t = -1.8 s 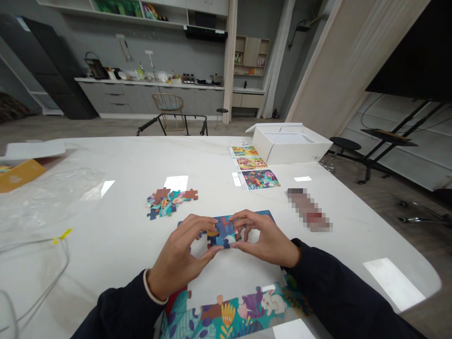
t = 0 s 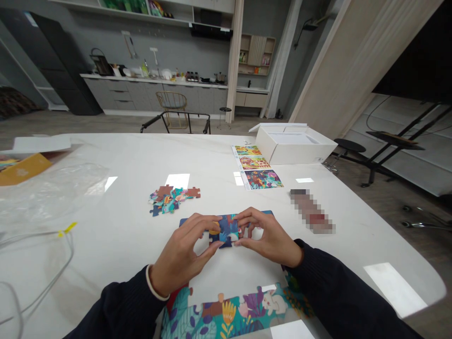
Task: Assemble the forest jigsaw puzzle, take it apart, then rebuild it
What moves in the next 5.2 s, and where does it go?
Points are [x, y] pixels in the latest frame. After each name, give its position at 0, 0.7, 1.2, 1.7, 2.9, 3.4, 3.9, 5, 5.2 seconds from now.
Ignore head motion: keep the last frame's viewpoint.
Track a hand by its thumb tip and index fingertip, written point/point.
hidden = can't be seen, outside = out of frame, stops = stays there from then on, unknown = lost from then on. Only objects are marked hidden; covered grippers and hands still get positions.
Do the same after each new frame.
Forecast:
blue jigsaw piece: [229, 227] [229, 227] [230, 227] [230, 228] [229, 228] [229, 227] [243, 223] [250, 237] [251, 236]
left hand: [218, 240]/[220, 233] [217, 240]/[221, 234] [218, 239]/[222, 232] [218, 240]/[222, 232] [216, 241]/[220, 235] [217, 242]/[220, 234] [219, 245]/[224, 232] [222, 257]/[229, 252] [222, 257]/[228, 252]
right hand: [233, 245]/[235, 222] [233, 246]/[237, 223] [234, 244]/[237, 223] [235, 243]/[236, 222] [234, 243]/[234, 222] [234, 244]/[233, 222] [246, 235]/[245, 216] [255, 249]/[253, 233] [255, 246]/[254, 231]

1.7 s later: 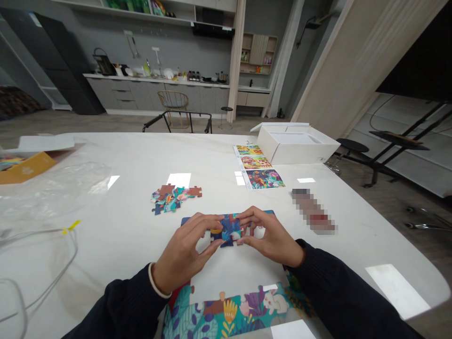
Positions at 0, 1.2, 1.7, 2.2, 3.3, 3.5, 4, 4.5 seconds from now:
blue jigsaw piece: [232, 227] [231, 227] [231, 226] [244, 222] [251, 237] [252, 236] [251, 232] [244, 250]
left hand: [220, 239]/[224, 231] [218, 240]/[222, 234] [218, 241]/[222, 234] [220, 244]/[226, 231] [223, 256]/[230, 251] [224, 256]/[230, 251] [220, 247]/[228, 241] [222, 253]/[228, 249]
right hand: [236, 242]/[238, 221] [236, 242]/[235, 221] [236, 243]/[235, 221] [248, 234]/[247, 215] [256, 248]/[254, 233] [257, 245]/[256, 230] [256, 244]/[253, 228] [249, 266]/[246, 244]

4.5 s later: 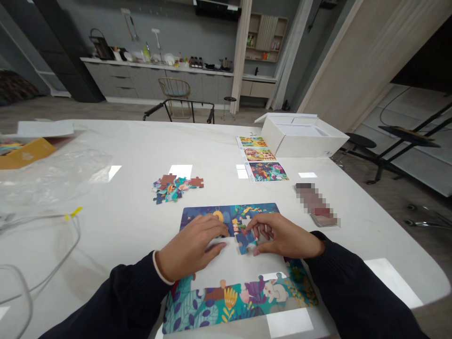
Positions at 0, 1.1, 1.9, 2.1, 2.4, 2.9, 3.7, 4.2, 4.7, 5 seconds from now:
blue jigsaw piece: [246, 241] [240, 247] [238, 248] [235, 251] stops
brown jigsaw piece: [196, 182] [196, 182] [196, 182] [196, 182] [196, 182] [198, 183] [196, 185] [201, 228] [204, 239] [210, 248]
left hand: [224, 243]/[230, 240] [225, 253]/[236, 247] [228, 251]/[235, 244] [203, 213]/[207, 211] [182, 191]/[182, 178] [193, 189]/[194, 178] [195, 179]/[189, 176] [199, 217]/[208, 207] [202, 228]/[212, 218] [206, 241]/[215, 229]
right hand: [250, 256]/[248, 235] [245, 267]/[240, 241] [245, 263]/[239, 235] [244, 255]/[241, 232] [245, 246]/[242, 231] [245, 241]/[243, 229] [247, 226]/[246, 223] [229, 240]/[223, 229] [225, 232]/[216, 229] [225, 231]/[216, 230]

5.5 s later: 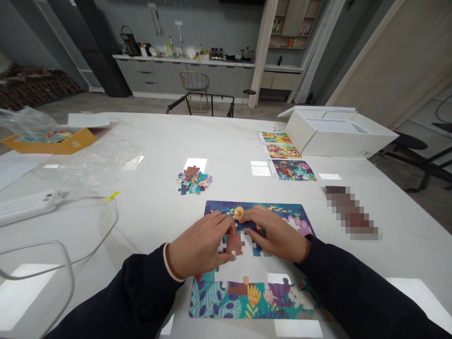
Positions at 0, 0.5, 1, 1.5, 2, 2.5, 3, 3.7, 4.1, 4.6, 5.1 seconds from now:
left hand: [232, 257]/[229, 243] [232, 258]/[234, 245] [227, 256]/[229, 240] [223, 249]/[226, 241] [222, 249]/[228, 241] [221, 248]/[225, 239] [219, 251]/[224, 238] [219, 257]/[221, 244] [220, 258]/[221, 244] [221, 259]/[223, 240] [220, 250]/[223, 239]

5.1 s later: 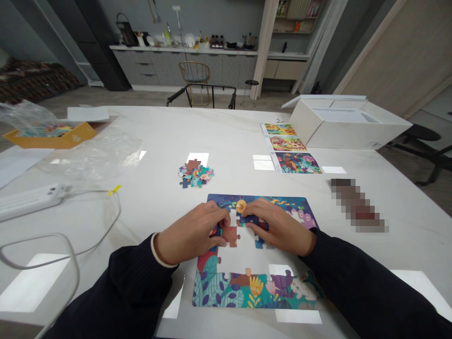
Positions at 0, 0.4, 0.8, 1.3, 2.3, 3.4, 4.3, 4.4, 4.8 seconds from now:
brown jigsaw piece with teal corner: [193, 166] [193, 166] [193, 166] [193, 166] [194, 163] [251, 208] [247, 239] [247, 239] [250, 233]
left hand: [222, 243]/[225, 231] [216, 211]/[219, 209] [222, 220]/[224, 218] [198, 188]/[198, 184] [195, 172]/[189, 155] [242, 217]/[244, 197] [245, 252]/[245, 232] [246, 251]/[245, 231] [244, 243]/[245, 227]
right hand: [250, 224]/[242, 219] [250, 224]/[242, 220] [251, 225]/[241, 218] [268, 211]/[265, 209] [264, 211]/[262, 211] [259, 223]/[257, 200] [258, 256]/[258, 230] stops

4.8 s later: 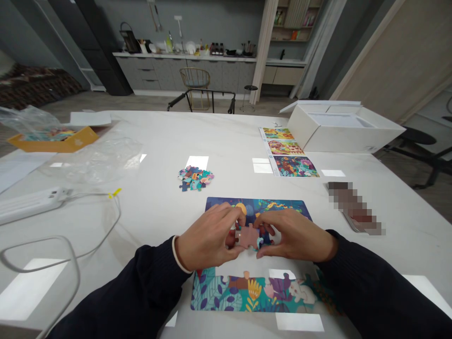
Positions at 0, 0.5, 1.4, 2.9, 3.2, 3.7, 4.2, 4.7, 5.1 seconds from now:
brown jigsaw piece with teal corner: [249, 236] [253, 224] [254, 225] [246, 234] [245, 246] [245, 242] [245, 242] [245, 242] [230, 234]
left hand: [242, 246]/[243, 230] [246, 231]/[240, 210] [250, 239]/[247, 218] [236, 246]/[238, 228] [239, 258]/[241, 241] [240, 254]/[244, 241] [239, 251]/[246, 238] [233, 249]/[242, 236] [217, 240]/[226, 223]
right hand: [257, 258]/[258, 233] [256, 241]/[265, 225] [257, 221]/[270, 234] [255, 220]/[257, 227] [258, 226]/[255, 223] [262, 231]/[253, 223] stops

